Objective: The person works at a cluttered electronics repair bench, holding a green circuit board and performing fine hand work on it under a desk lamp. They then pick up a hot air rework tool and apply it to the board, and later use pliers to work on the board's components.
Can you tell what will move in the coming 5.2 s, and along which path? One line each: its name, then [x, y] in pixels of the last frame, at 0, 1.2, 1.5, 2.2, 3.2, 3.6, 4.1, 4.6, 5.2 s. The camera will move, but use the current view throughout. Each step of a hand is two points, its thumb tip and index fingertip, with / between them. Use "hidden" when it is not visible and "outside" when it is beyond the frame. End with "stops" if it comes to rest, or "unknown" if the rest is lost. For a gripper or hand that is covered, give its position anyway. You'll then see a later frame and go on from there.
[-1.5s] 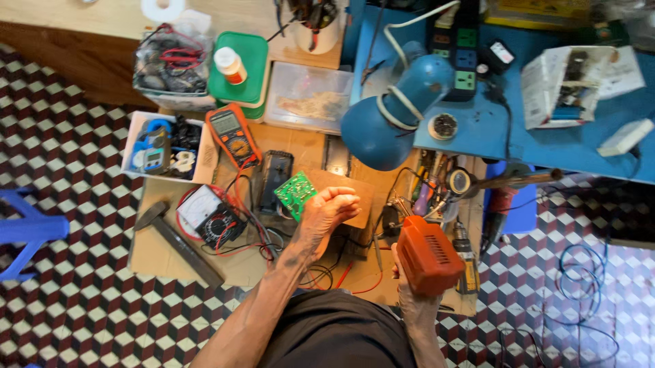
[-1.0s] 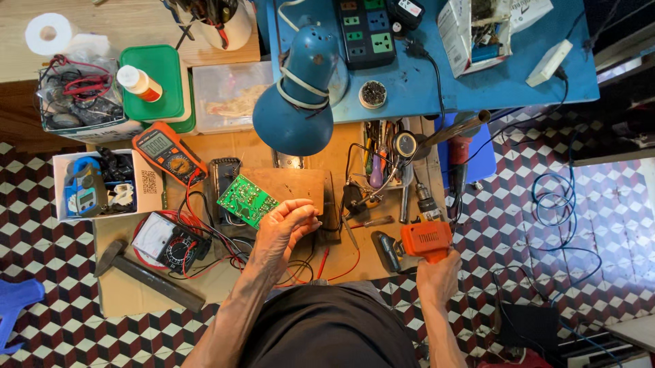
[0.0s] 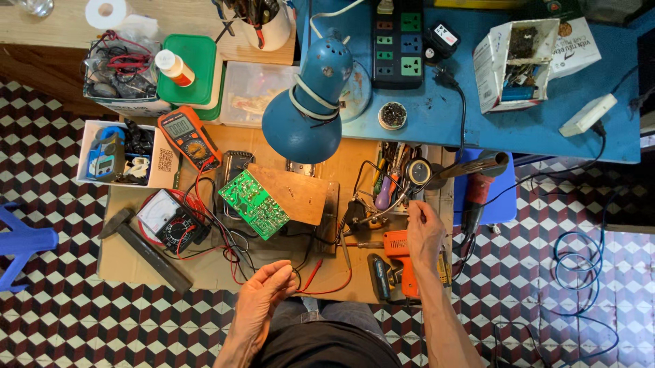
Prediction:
left hand: [281, 270]/[286, 264] [195, 289]/[205, 280] [200, 287]/[209, 278] [289, 266]/[294, 261] [294, 280]/[298, 275] [288, 292]/[292, 283] [238, 274]/[242, 266] [230, 282]/[238, 278] [279, 270]/[285, 269]
right hand: [414, 205]/[412, 205] [319, 195]/[328, 190] [327, 191]/[334, 191] [422, 247]/[417, 247] [426, 309]/[428, 308] [432, 319]/[431, 318] [342, 286]/[341, 287] [287, 277]/[290, 274] [373, 252]/[371, 250]

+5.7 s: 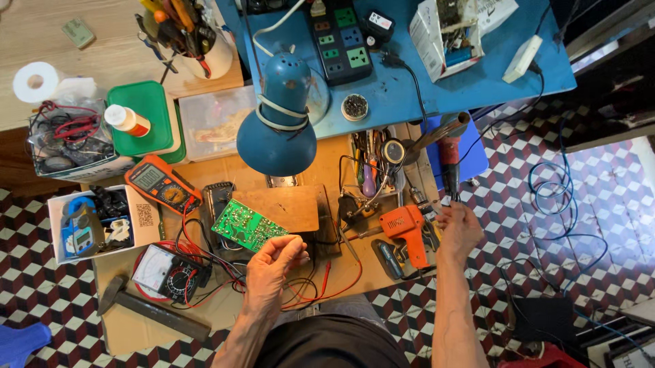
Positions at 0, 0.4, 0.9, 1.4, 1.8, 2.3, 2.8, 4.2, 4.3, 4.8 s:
orange-handled needle-nose pliers: hidden hidden [357, 215] [355, 218] [351, 218] [329, 208] [310, 196] stops
tiny component with wire leads: hidden hidden hidden hidden hidden [278, 179] [290, 182] [296, 183] stops
left hand: [294, 245]/[297, 240] [275, 237]/[277, 233] [281, 249]/[286, 242] [281, 230]/[280, 219] [279, 202]/[281, 195] [273, 187]/[279, 183] [287, 188]/[289, 185] stops
right hand: [454, 205]/[449, 205] [371, 240]/[370, 234] [358, 228]/[355, 223] [365, 235]/[355, 226] [371, 231]/[376, 230] [323, 211]/[315, 213] [305, 206]/[309, 211] [306, 203]/[321, 211] [306, 203]/[320, 211] [305, 205]/[308, 212]

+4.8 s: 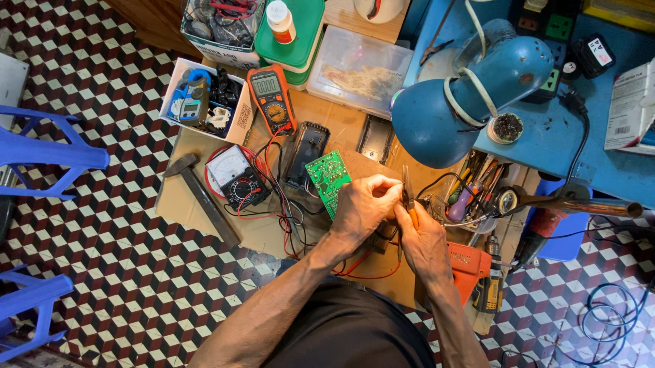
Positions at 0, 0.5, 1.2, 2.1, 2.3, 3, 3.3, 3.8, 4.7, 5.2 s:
orange-handled needle-nose pliers: [410, 203] [410, 205] [411, 208] [413, 207] [412, 207] [410, 210] [410, 213] [399, 230] [412, 211] [410, 212]
right hand: [399, 207]/[395, 214] [400, 211]/[400, 210] [402, 211]/[406, 212] [403, 211]/[399, 207] [402, 211]/[397, 211] [401, 212]/[401, 211] [397, 215]/[394, 227] [395, 227]/[381, 232] [403, 217]/[404, 208] [403, 219]/[406, 199]

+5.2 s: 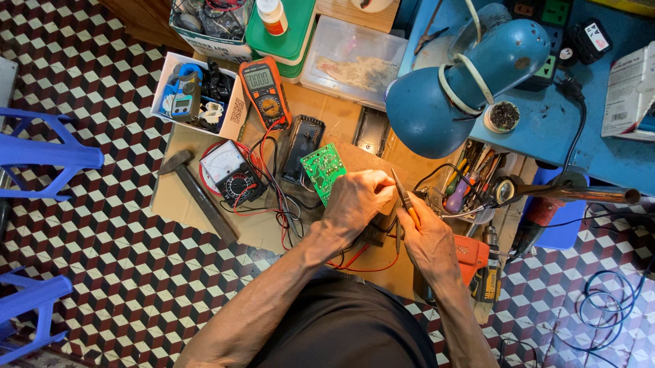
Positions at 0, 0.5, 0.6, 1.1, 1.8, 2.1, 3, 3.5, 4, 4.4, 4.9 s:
left hand: [392, 186]/[389, 185] [396, 188]/[392, 184] [395, 188]/[391, 184] [396, 187]/[394, 183] [395, 184]/[396, 183] [394, 184]/[395, 181] [395, 185]/[399, 180] [397, 187]/[399, 182] [399, 191]/[400, 183] [389, 181]/[393, 176] [383, 175]/[385, 168]
right hand: [400, 210]/[403, 190] [400, 208]/[401, 206] [401, 208]/[403, 204] [401, 209]/[404, 201] [401, 206]/[400, 199] [401, 206]/[401, 198] [401, 208]/[397, 200] [404, 209]/[404, 204] [402, 207]/[404, 195] [403, 210]/[402, 206] [399, 220]/[390, 216]

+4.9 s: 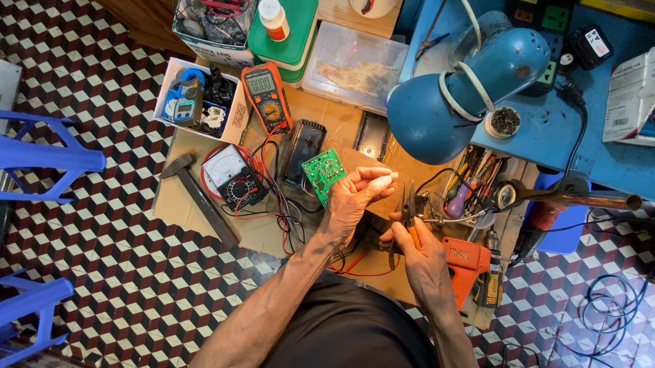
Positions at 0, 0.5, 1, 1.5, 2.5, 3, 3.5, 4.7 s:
orange-handled needle-nose pliers: [408, 220] [408, 223] [409, 218] [408, 218] [407, 220] [409, 222] [409, 227] [412, 233]
tiny component with wire leads: [397, 175] [391, 169] [392, 178] [394, 180] [393, 184] [395, 184] [404, 194] [409, 200]
left hand: [384, 180]/[386, 173] [384, 182]/[387, 170] [384, 185]/[387, 177] [385, 186]/[390, 179] [384, 190]/[387, 181] [386, 192]/[389, 176] [393, 205]/[398, 193] [395, 202]/[404, 198]
right hand: [400, 225]/[391, 221] [399, 228]/[392, 222] [398, 226]/[396, 215] [399, 226]/[399, 210] [398, 227]/[396, 221] [399, 229]/[394, 222] [397, 231]/[397, 223] [398, 237]/[397, 233]

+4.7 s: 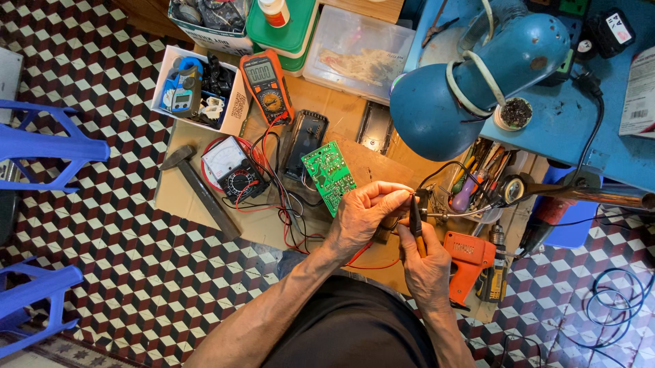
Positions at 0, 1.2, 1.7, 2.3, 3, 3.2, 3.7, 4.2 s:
orange-handled needle-nose pliers: [416, 227] [420, 232] [417, 234] [428, 245] [410, 236] [420, 226] [416, 220] [415, 221]
tiny component with wire leads: [413, 193] [421, 202] [418, 205] [428, 218] [401, 180] [397, 180] stops
left hand: [399, 196]/[409, 191] [404, 206]/[416, 199] [403, 206]/[412, 201] [410, 225]/[423, 210] [388, 184]/[398, 183] [383, 183]/[391, 183] [386, 187]/[392, 185] [388, 188]/[392, 187]
right hand: [401, 231]/[400, 227] [407, 240]/[399, 229] [405, 244]/[395, 240] [410, 243]/[411, 237] [400, 242]/[397, 230] [409, 234]/[407, 223] [406, 226]/[410, 204] [407, 229]/[410, 205]

